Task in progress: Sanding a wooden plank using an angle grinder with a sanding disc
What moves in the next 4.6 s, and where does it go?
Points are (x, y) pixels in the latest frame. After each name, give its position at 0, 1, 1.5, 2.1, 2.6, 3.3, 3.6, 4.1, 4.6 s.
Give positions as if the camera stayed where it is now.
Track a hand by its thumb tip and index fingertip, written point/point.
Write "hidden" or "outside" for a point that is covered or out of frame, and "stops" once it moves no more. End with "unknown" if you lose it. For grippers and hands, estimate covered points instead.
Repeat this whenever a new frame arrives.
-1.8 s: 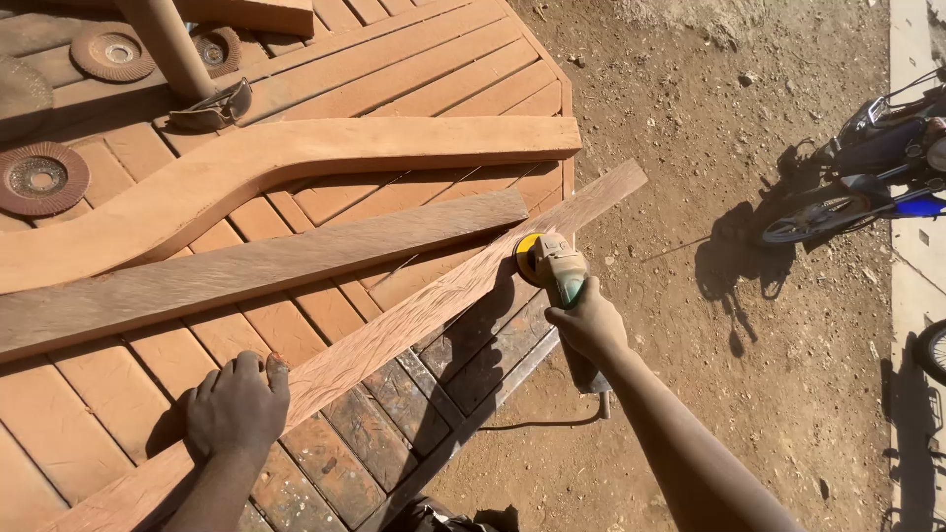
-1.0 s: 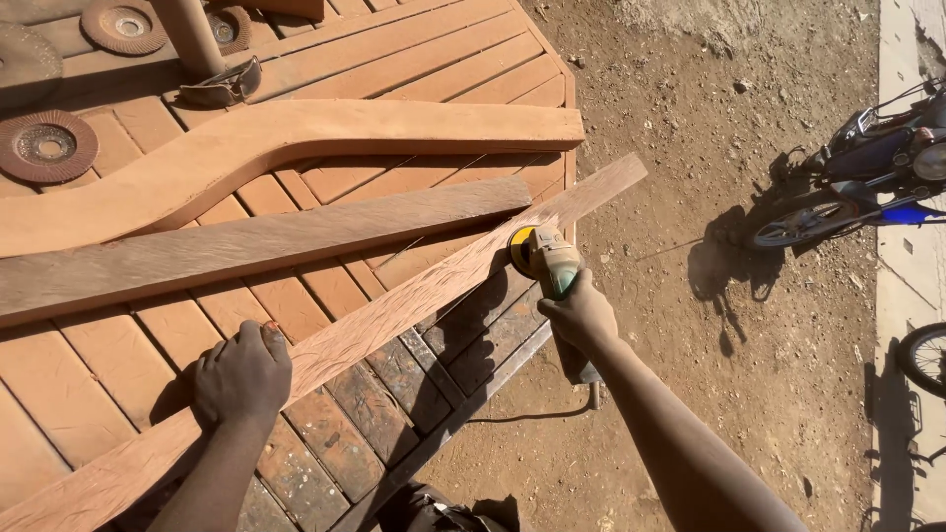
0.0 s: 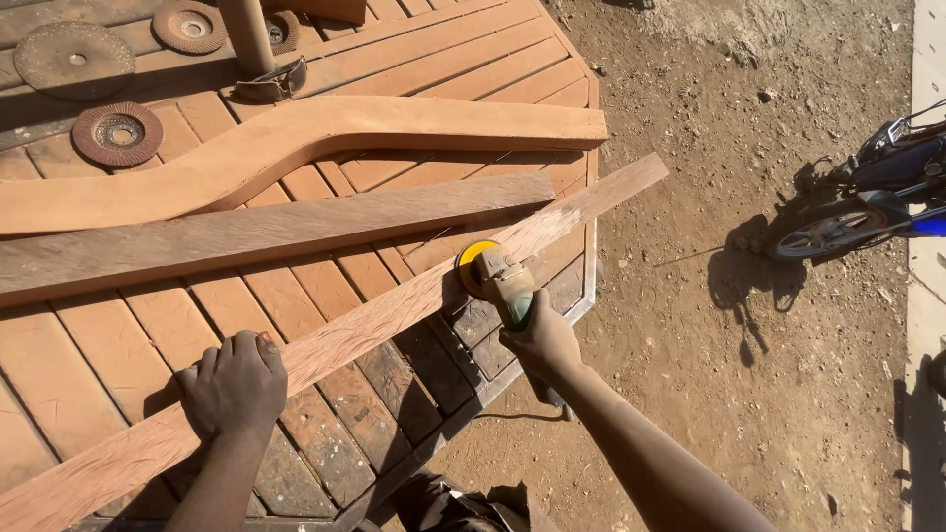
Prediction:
green angle grinder with yellow sanding disc: (511, 296) (576, 282) (500, 363) (471, 357) (624, 314) (594, 306) (636, 300) (653, 304) (713, 299)
long straight pale reddish wooden plank: (352, 334) (422, 295) (349, 384) (397, 363) (435, 350) stops
left hand: (265, 339)/(257, 349) (419, 329)/(397, 287) (308, 443)/(292, 381) (360, 328)/(352, 341) (372, 325)/(358, 344) (372, 329)/(356, 344) stops
right hand: (502, 335)/(533, 314) (555, 310)/(581, 299) (490, 409)/(520, 381) (475, 401)/(497, 374) (610, 349)/(638, 331) (588, 342)/(614, 327) (619, 328)/(650, 322) (635, 328)/(665, 323) (687, 308)/(715, 311)

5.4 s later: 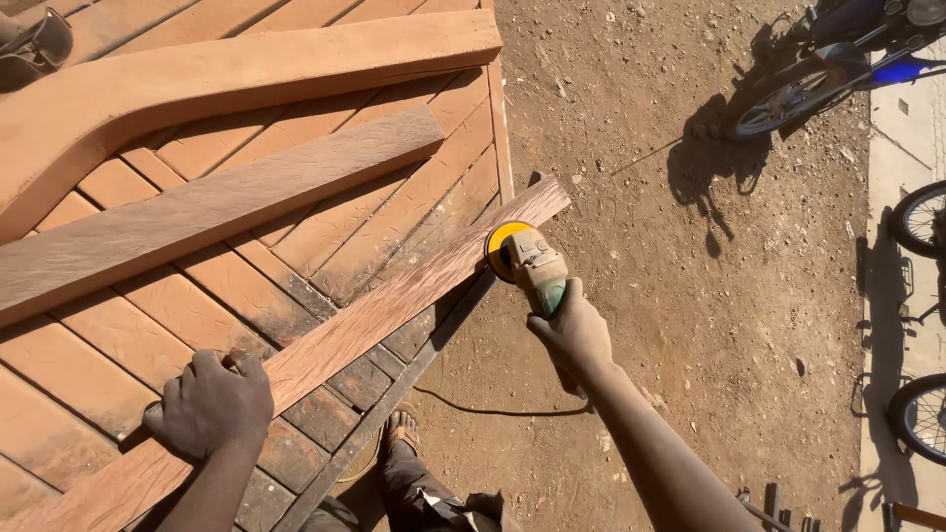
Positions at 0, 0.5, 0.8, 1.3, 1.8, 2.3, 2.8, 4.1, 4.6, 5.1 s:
green angle grinder with yellow sanding disc: (542, 279) (448, 326) (448, 315) (502, 259) (457, 274) (613, 199) (507, 243) (611, 199) (448, 308) (634, 206)
long straight pale reddish wooden plank: (318, 355) (300, 367) (303, 365) (306, 359) (314, 355) (328, 350) (336, 340) (343, 338) (337, 341) (360, 322)
right hand: (529, 321)/(563, 302) (443, 374)/(473, 347) (448, 360)/(477, 332) (489, 297)/(521, 271) (468, 309)/(486, 292) (592, 223)/(624, 213) (521, 279)/(537, 252) (590, 222)/(624, 213) (470, 340)/(478, 311) (609, 233)/(642, 226)

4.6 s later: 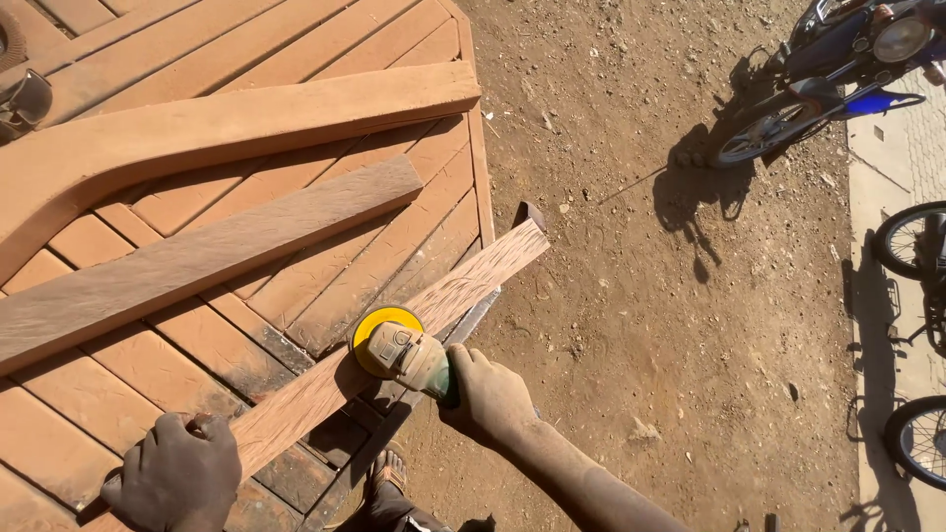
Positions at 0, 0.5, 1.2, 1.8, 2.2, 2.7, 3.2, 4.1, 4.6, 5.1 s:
green angle grinder with yellow sanding disc: (424, 365) (611, 256) (583, 250) (583, 247) (555, 253) (449, 328) (585, 263) (443, 347) (550, 296) (327, 427)
long straight pale reddish wooden plank: (313, 396) (337, 375) (327, 385) (331, 378) (322, 393) (326, 388) (315, 396) (296, 410) (293, 412) (229, 459)
left hand: (197, 423)/(185, 432) (199, 425)/(181, 433) (198, 422)/(186, 435) (197, 421)/(182, 429) (198, 424)/(183, 431) (204, 419)/(181, 430) (199, 423)/(183, 436) (207, 424)/(183, 429) (203, 423)/(185, 425) (176, 434)/(144, 431)
right hand: (446, 399)/(455, 368) (587, 282)/(620, 274) (561, 273)/(594, 259) (562, 270)/(593, 265) (537, 281)/(570, 269) (468, 369)/(480, 343) (566, 285)/(597, 275) (444, 401)/(469, 369) (533, 329)/(564, 314) (346, 476)/(369, 430)

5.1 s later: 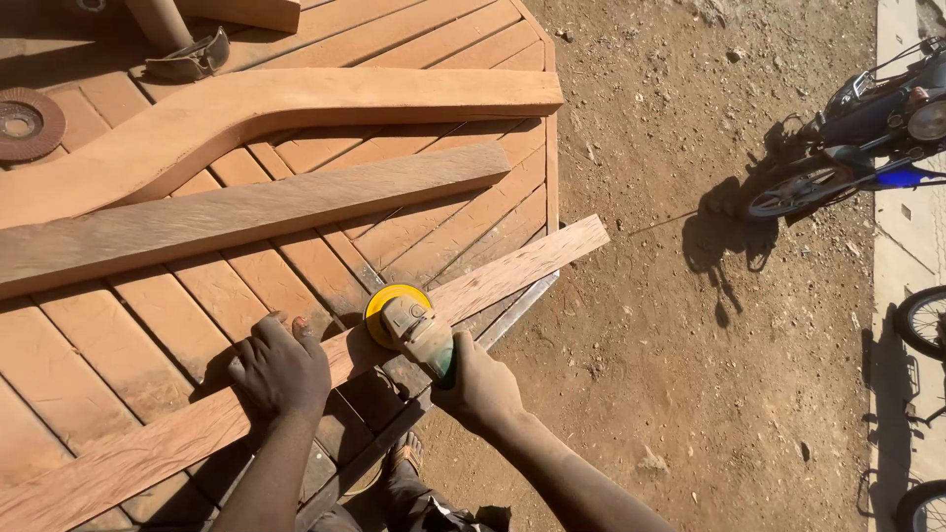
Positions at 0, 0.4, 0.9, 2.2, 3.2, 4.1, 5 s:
green angle grinder with yellow sanding disc: (427, 341) (559, 294) (294, 406) (214, 433) (148, 517) outside outside
long straight pale reddish wooden plank: (337, 359) (288, 386) (178, 439) (91, 476) outside outside outside
left hand: (301, 329)/(278, 320) (219, 462)/(184, 405) (187, 492)/(119, 420) outside outside outside outside
right hand: (439, 384)/(461, 351) (540, 323)/(570, 313) (295, 460)/(324, 432) (201, 498)/(246, 454) outside outside outside

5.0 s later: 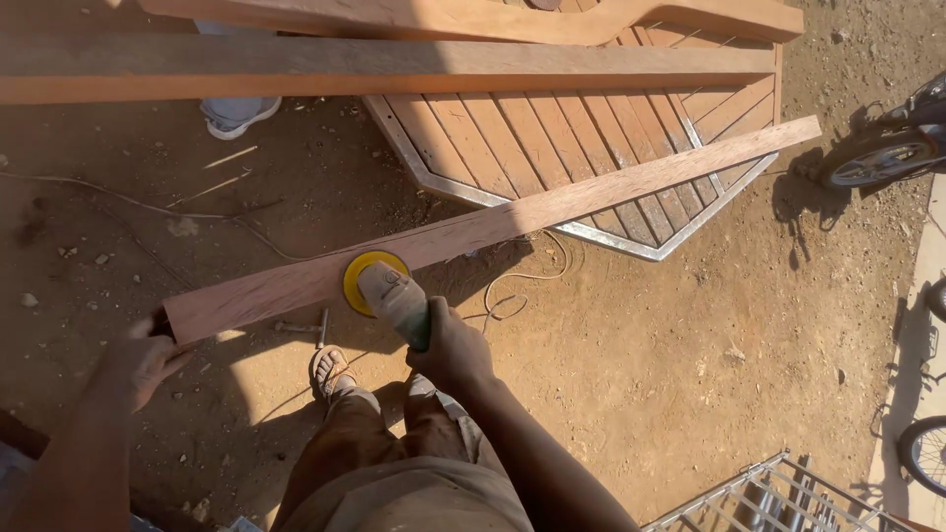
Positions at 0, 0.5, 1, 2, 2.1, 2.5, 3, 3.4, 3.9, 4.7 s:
green angle grinder with yellow sanding disc: (404, 307) (529, 250) (214, 327) (514, 291) (487, 290) (405, 302) (379, 293) (271, 320) (261, 334) (274, 361)
long straight pale reddish wooden plank: (510, 220) (476, 229) (487, 220) (527, 201) (529, 198) (507, 210) (494, 213) stops
left hand: (174, 344)/(178, 314) (168, 346)/(177, 315) (99, 330)/(168, 309) (229, 299)/(248, 338) (228, 291)/(254, 331) (214, 304)/(237, 301) (191, 314)/(229, 307) (181, 308)/(241, 300) (180, 307)/(238, 301) (170, 307)/(236, 300)
right hand: (415, 352)/(432, 320) (510, 282)/(542, 268) (254, 367)/(252, 315) (497, 313)/(492, 310) (478, 311)/(456, 302) (373, 354)/(399, 334) (348, 334)/(394, 320) (266, 371)/(305, 332) (260, 386)/(298, 344) (281, 414)/(312, 371)

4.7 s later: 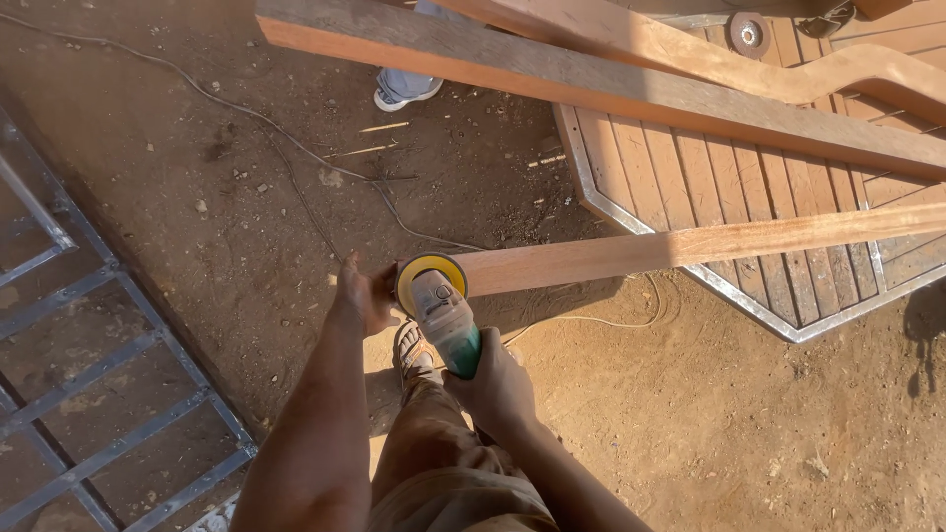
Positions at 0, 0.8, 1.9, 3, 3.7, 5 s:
green angle grinder with yellow sanding disc: (451, 328) (490, 337) (612, 313) (472, 302) (495, 286) (506, 301)
long straight pale reddish wooden plank: (668, 250) (678, 247) (681, 246) (687, 247) (687, 242) (678, 243)
left hand: (355, 251)/(405, 261) (350, 252)/(409, 267) (396, 251)/(404, 269) (365, 256)/(397, 267) (347, 256)/(402, 261) (336, 260)/(401, 261)
right hand: (448, 378)/(479, 348) (477, 382)/(517, 368) (580, 339)/(622, 333) (470, 350)/(499, 319) (486, 335)/(517, 307) (491, 349)/(523, 324)

